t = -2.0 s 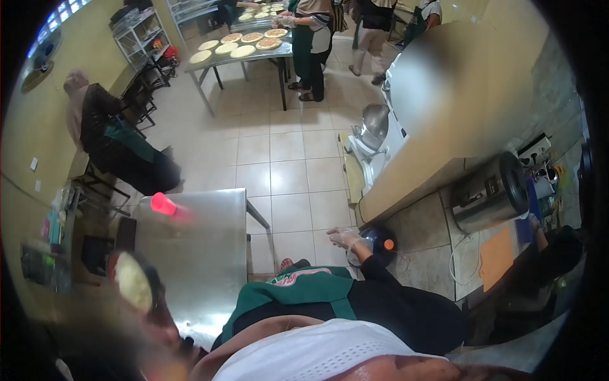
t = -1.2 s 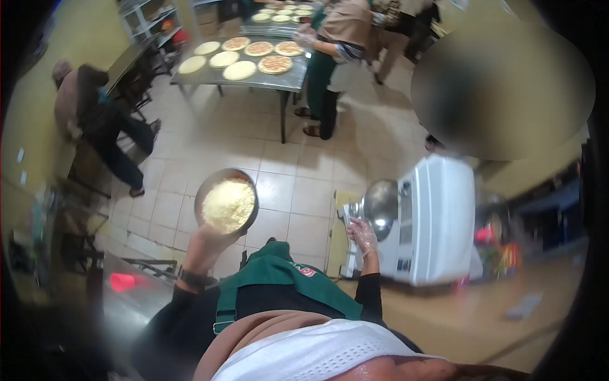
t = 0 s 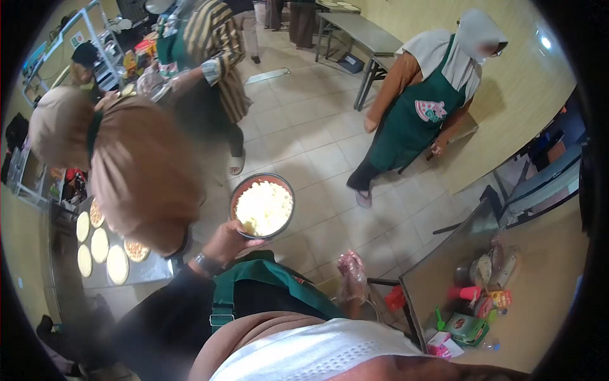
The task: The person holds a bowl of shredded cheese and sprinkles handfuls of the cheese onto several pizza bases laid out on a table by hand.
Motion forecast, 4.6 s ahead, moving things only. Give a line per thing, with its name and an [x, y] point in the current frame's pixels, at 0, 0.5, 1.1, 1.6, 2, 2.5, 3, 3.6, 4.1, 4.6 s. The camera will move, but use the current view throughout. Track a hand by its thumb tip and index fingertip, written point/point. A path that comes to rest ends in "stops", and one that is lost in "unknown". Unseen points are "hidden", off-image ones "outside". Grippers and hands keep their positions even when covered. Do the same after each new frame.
bowl of shredded cheese: [262, 207] [277, 96] [318, 56] [277, 32] [264, 21] [249, 13] [232, 9] [229, 5] [209, 7] [190, 14]
left hand: [246, 226]/[261, 218] [274, 111]/[277, 105] [316, 59]/[320, 62] [278, 35]/[280, 37] [263, 22]/[265, 25] [250, 14]/[251, 16] [232, 9]/[233, 11] [230, 5]/[231, 6] [210, 7]/[210, 8] [192, 13]/[190, 16]
right hand: [351, 257]/[351, 251] [359, 162]/[358, 162] [374, 89]/[374, 91] [315, 46]/[314, 48] [317, 39]/[317, 41] [267, 8]/[266, 9] [261, 11]/[261, 12] [231, 1]/[227, 1] [210, 5]/[207, 6] [192, 12]/[188, 13]

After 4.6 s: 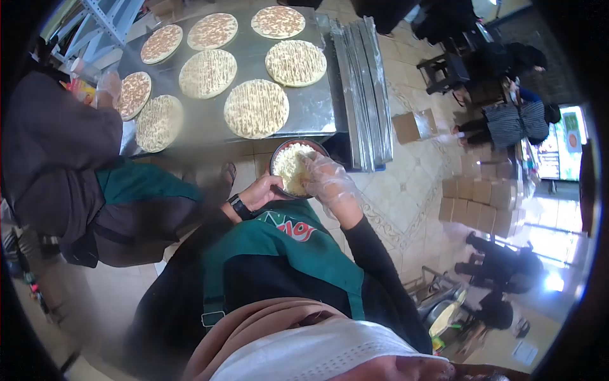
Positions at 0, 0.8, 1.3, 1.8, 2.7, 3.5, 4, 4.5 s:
bowl of shredded cheese: [297, 168] [285, 85] [236, 87] [239, 92] [294, 98] [283, 100] [278, 99] [276, 101]
left hand: [282, 185]/[290, 169] [276, 98]/[288, 98] [226, 100]/[231, 97] [235, 105]/[236, 103] [286, 111]/[282, 104] [272, 117]/[274, 111] [268, 117]/[272, 111] [265, 118]/[271, 115]
right hand: [307, 181]/[304, 158] [320, 55]/[318, 53] [298, 48]/[294, 43] [286, 77]/[277, 69] [297, 77]/[291, 75] [311, 60]/[310, 59] [317, 64]/[310, 63] [298, 50]/[295, 43]

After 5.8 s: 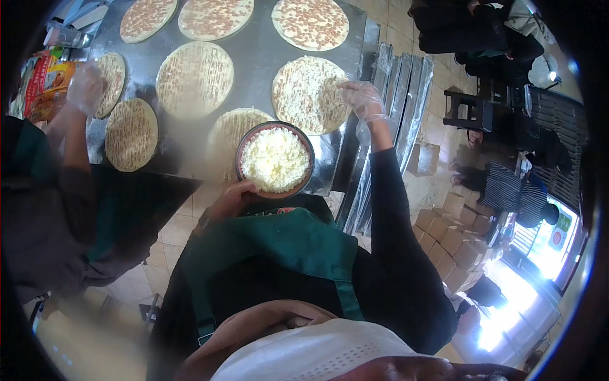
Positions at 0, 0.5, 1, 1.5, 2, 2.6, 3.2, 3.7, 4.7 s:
bowl of shredded cheese: [275, 160] [256, 161] [251, 165] [254, 163] [296, 184] [295, 208] [219, 210] [185, 225] [208, 209]
left hand: [254, 188]/[260, 175] [239, 192]/[246, 172] [234, 196]/[244, 178] [241, 194]/[255, 184] [277, 202]/[287, 192] [275, 231]/[284, 218] [209, 240]/[206, 212] [186, 255]/[180, 228] [201, 238]/[198, 214]
right hand: [343, 93]/[339, 85] [302, 68]/[300, 64] [295, 105]/[290, 99] [329, 97]/[332, 86] [303, 194]/[304, 185] [302, 227]/[297, 211] [262, 133]/[259, 124] [226, 154]/[216, 145] [217, 205]/[205, 195]

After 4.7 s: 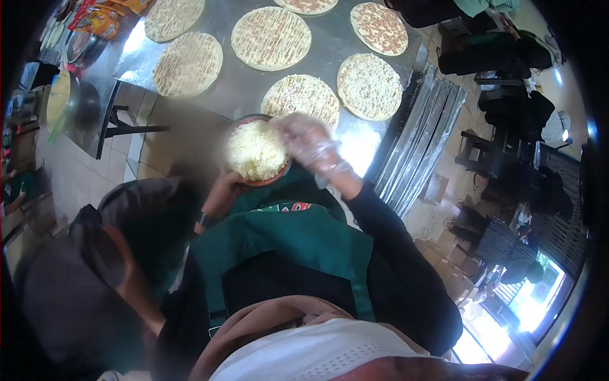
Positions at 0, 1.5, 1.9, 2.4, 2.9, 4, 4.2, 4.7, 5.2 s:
bowl of shredded cheese: [257, 150] [229, 159] [226, 166] [239, 160] [281, 161] [244, 165] [239, 167] [238, 165] [260, 165]
left hand: [241, 177]/[241, 155] [223, 197]/[225, 179] [220, 201]/[224, 182] [229, 188]/[235, 170] [266, 185]/[261, 155] [235, 193]/[242, 177] [233, 194]/[241, 177] [229, 193]/[236, 179] [250, 189]/[248, 162]
right hand: [283, 138]/[275, 124] [311, 135]/[310, 133] [286, 122]/[284, 118] [300, 107]/[293, 96] [278, 162]/[273, 150] [326, 95]/[327, 89] [310, 86]/[311, 81] [293, 91]/[287, 87] [259, 170]/[250, 155]

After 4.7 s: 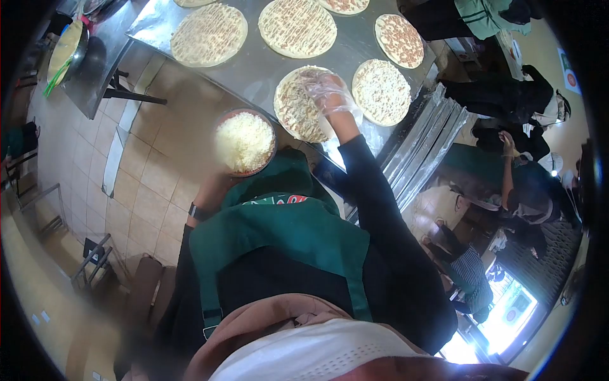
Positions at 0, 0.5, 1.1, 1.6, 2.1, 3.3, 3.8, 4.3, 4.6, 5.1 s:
bowl of shredded cheese: [245, 143] [267, 147] [247, 148] [229, 141] [233, 86] [265, 79] [213, 39] [200, 27] [212, 46] [217, 61]
left hand: [231, 170]/[239, 158] [254, 169]/[254, 142] [233, 171]/[241, 161] [222, 175]/[223, 158] [207, 102]/[224, 91] [230, 78]/[246, 81] [182, 44]/[203, 45] [172, 43]/[187, 41] [180, 51]/[199, 52] [189, 66]/[200, 72]
right hand: [314, 80]/[308, 76] [266, 151]/[259, 134] [307, 122]/[301, 116] [325, 99]/[322, 90] [274, 84]/[275, 71] [341, 142]/[344, 136] [341, 123]/[345, 121] [323, 77]/[328, 74] [236, 46]/[243, 37] [197, 68]/[219, 49]

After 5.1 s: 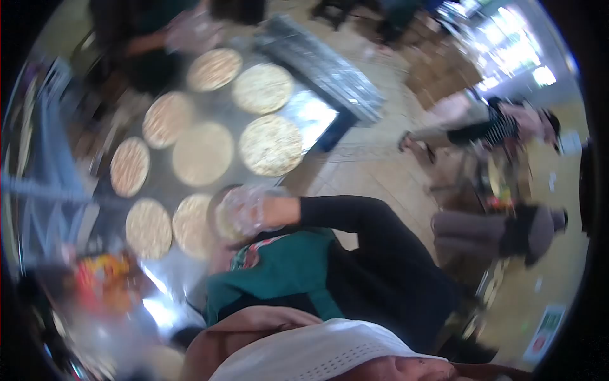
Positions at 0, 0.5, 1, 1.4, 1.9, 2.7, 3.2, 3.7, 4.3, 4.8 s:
bowl of shredded cheese: [231, 217] [229, 213] [221, 188] [209, 211] [199, 232] [205, 217] [214, 181] [229, 192] [229, 200] [225, 199]
left hand: [232, 239]/[237, 231] [231, 241]/[230, 231] [221, 212]/[226, 203] [214, 234]/[215, 223] [206, 251]/[202, 241] [215, 236]/[221, 223] [218, 202]/[226, 194] [217, 195]/[225, 188] [205, 195]/[217, 184] [213, 195]/[222, 188]
right hand: [239, 228]/[227, 211] [235, 235]/[222, 226] [206, 168]/[201, 168] [194, 135]/[188, 132] [191, 170]/[185, 169] [205, 212]/[194, 212] [219, 160]/[199, 147] [224, 161]/[187, 161] [219, 188]/[194, 182] [226, 202]/[211, 187]

